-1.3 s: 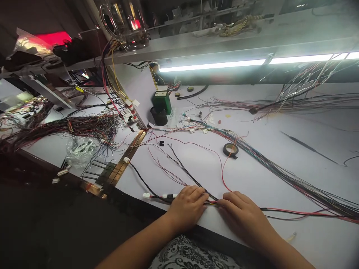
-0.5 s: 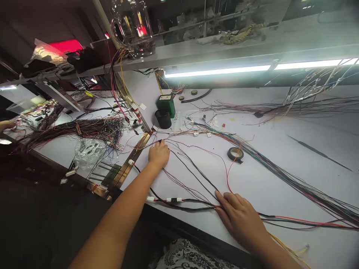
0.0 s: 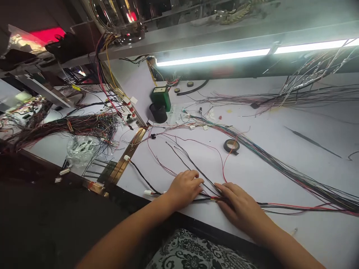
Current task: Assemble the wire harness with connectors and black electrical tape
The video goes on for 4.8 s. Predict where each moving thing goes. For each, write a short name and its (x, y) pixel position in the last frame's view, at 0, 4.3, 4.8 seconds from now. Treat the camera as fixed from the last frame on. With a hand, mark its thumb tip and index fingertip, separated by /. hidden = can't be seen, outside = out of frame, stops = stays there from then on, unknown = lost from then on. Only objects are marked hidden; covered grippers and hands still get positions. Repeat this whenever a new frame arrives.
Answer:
branched wire harness with white connectors: (213, 198) (228, 197) (228, 197)

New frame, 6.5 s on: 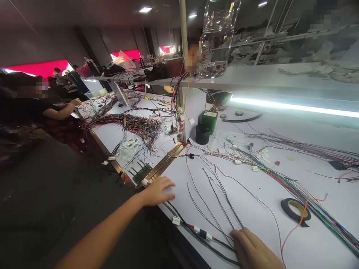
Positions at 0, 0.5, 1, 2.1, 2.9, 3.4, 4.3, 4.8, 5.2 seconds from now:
branched wire harness with white connectors: (234, 250) (233, 252) (233, 250) outside outside outside (222, 261) outside outside
small black connector with red wire: (191, 156) (190, 151) (164, 122) (264, 260) (165, 187) (190, 211) (187, 216) (189, 225) (187, 223)
left hand: (176, 196)/(175, 186) (191, 152)/(191, 150) (163, 121)/(165, 120) (256, 245)/(248, 240) (166, 183)/(167, 182) (188, 210)/(186, 208) (185, 214)/(187, 209) (188, 227)/(187, 218) (185, 224)/(184, 215)

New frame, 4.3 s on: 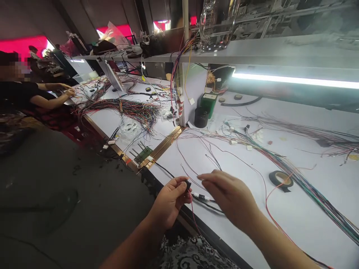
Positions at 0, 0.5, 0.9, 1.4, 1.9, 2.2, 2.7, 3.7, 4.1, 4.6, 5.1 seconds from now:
black electrical tape roll: (281, 180) (281, 180) (281, 180) (281, 180) (281, 180) (281, 180) (281, 180) (328, 203) (346, 216) (217, 175) (211, 172)
branched wire harness with white connectors: (219, 209) (245, 223) (255, 226) (260, 227) (261, 224) (265, 223) (296, 235) (282, 231) (272, 232) (249, 221) (243, 219)
small black connector with red wire: (187, 185) (189, 190) (187, 189) (193, 191) (195, 181) (202, 176) (197, 173) (194, 163) (194, 165) (196, 168) (194, 171)
left hand: (185, 183)/(187, 180) (188, 192)/(187, 186) (185, 190)/(184, 184) (193, 193)/(192, 187) (193, 183)/(195, 176) (200, 178)/(201, 172) (206, 179)/(203, 178) (203, 169)/(201, 171) (203, 172)/(201, 174) (203, 174)/(203, 175) (203, 177)/(203, 178)
right hand: (206, 182)/(198, 179) (198, 192)/(202, 208) (199, 193)/(198, 201) (200, 192)/(200, 201) (205, 187)/(204, 197) (208, 188)/(206, 195) (213, 182)/(211, 188) (336, 208)/(336, 212) (328, 191)/(326, 200) (218, 184)/(217, 181) (208, 181)/(211, 181)

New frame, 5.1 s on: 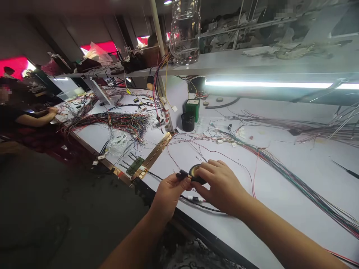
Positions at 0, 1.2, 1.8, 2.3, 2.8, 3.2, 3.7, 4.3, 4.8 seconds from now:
black electrical tape roll: (197, 173) (212, 175) (222, 179) (215, 174) (210, 192) (220, 178) (219, 193) (219, 192) (227, 180)
branched wire harness with white connectors: (225, 212) (231, 214) (232, 211) (241, 214) (256, 220) (238, 216) (261, 217) (254, 214) (240, 207)
small black connector with red wire: (182, 175) (176, 174) (179, 164) (182, 156) (184, 150) (188, 153) (198, 140) (212, 135) (182, 157)
left hand: (189, 180)/(191, 180) (186, 175)/(187, 174) (186, 165)/(189, 165) (200, 170)/(204, 170) (199, 163)/(202, 163) (204, 171)/(209, 172) (213, 169)/(215, 168) (218, 166)/(219, 161) (206, 169)/(208, 172)
right hand: (195, 182)/(198, 182) (210, 177)/(206, 171) (215, 178)/(210, 173) (214, 181)/(211, 179) (218, 188)/(211, 184) (220, 180)/(218, 177) (228, 194)/(218, 184) (233, 194)/(223, 179) (229, 186)/(223, 181)

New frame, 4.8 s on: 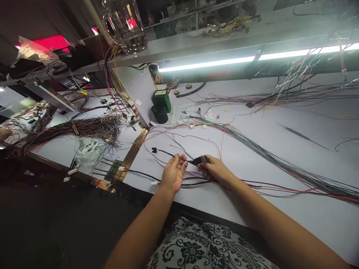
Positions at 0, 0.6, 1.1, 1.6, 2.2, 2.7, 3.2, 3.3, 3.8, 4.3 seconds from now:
black electrical tape roll: (200, 161) (199, 160) (199, 163) (193, 166) (197, 174) (211, 164) (206, 166) (205, 166) (203, 180) (199, 198)
branched wire harness with white connectors: (210, 180) (218, 181) (216, 179) (212, 179) (229, 180) (212, 182) (206, 183) (205, 182) (204, 183) (209, 181)
small black connector with red wire: (154, 150) (157, 147) (153, 152) (143, 170) (158, 131) (149, 151) (165, 145) (162, 147) (165, 135) (162, 144)
left hand: (179, 156)/(182, 158) (185, 157)/(189, 160) (185, 163)/(189, 164) (184, 173)/(188, 172) (199, 153)/(203, 154) (185, 154)/(189, 155) (197, 161)/(197, 171) (197, 161)/(197, 171) (197, 164)/(199, 173) (198, 162)/(199, 168)
right hand: (202, 166)/(197, 162) (203, 205)/(201, 182) (192, 202)/(198, 179) (196, 202)/(197, 181) (202, 175)/(199, 167) (210, 167)/(206, 160) (208, 169)/(204, 158) (208, 169)/(203, 158) (202, 171)/(202, 172) (204, 197)/(201, 205)

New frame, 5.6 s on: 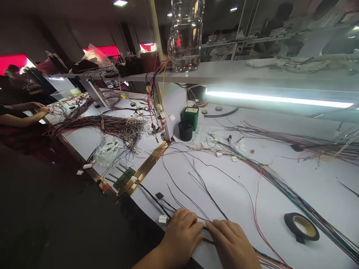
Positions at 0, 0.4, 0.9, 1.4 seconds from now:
branched wire harness with white connectors: (209, 230) (240, 242) (242, 247) (243, 244)
left hand: (201, 234)/(205, 226) (209, 240)/(208, 223) (232, 244)/(231, 243) (234, 237)/(231, 239)
right hand: (220, 234)/(207, 224) (255, 246)/(246, 224) (253, 252)/(245, 248) (254, 254)/(249, 253)

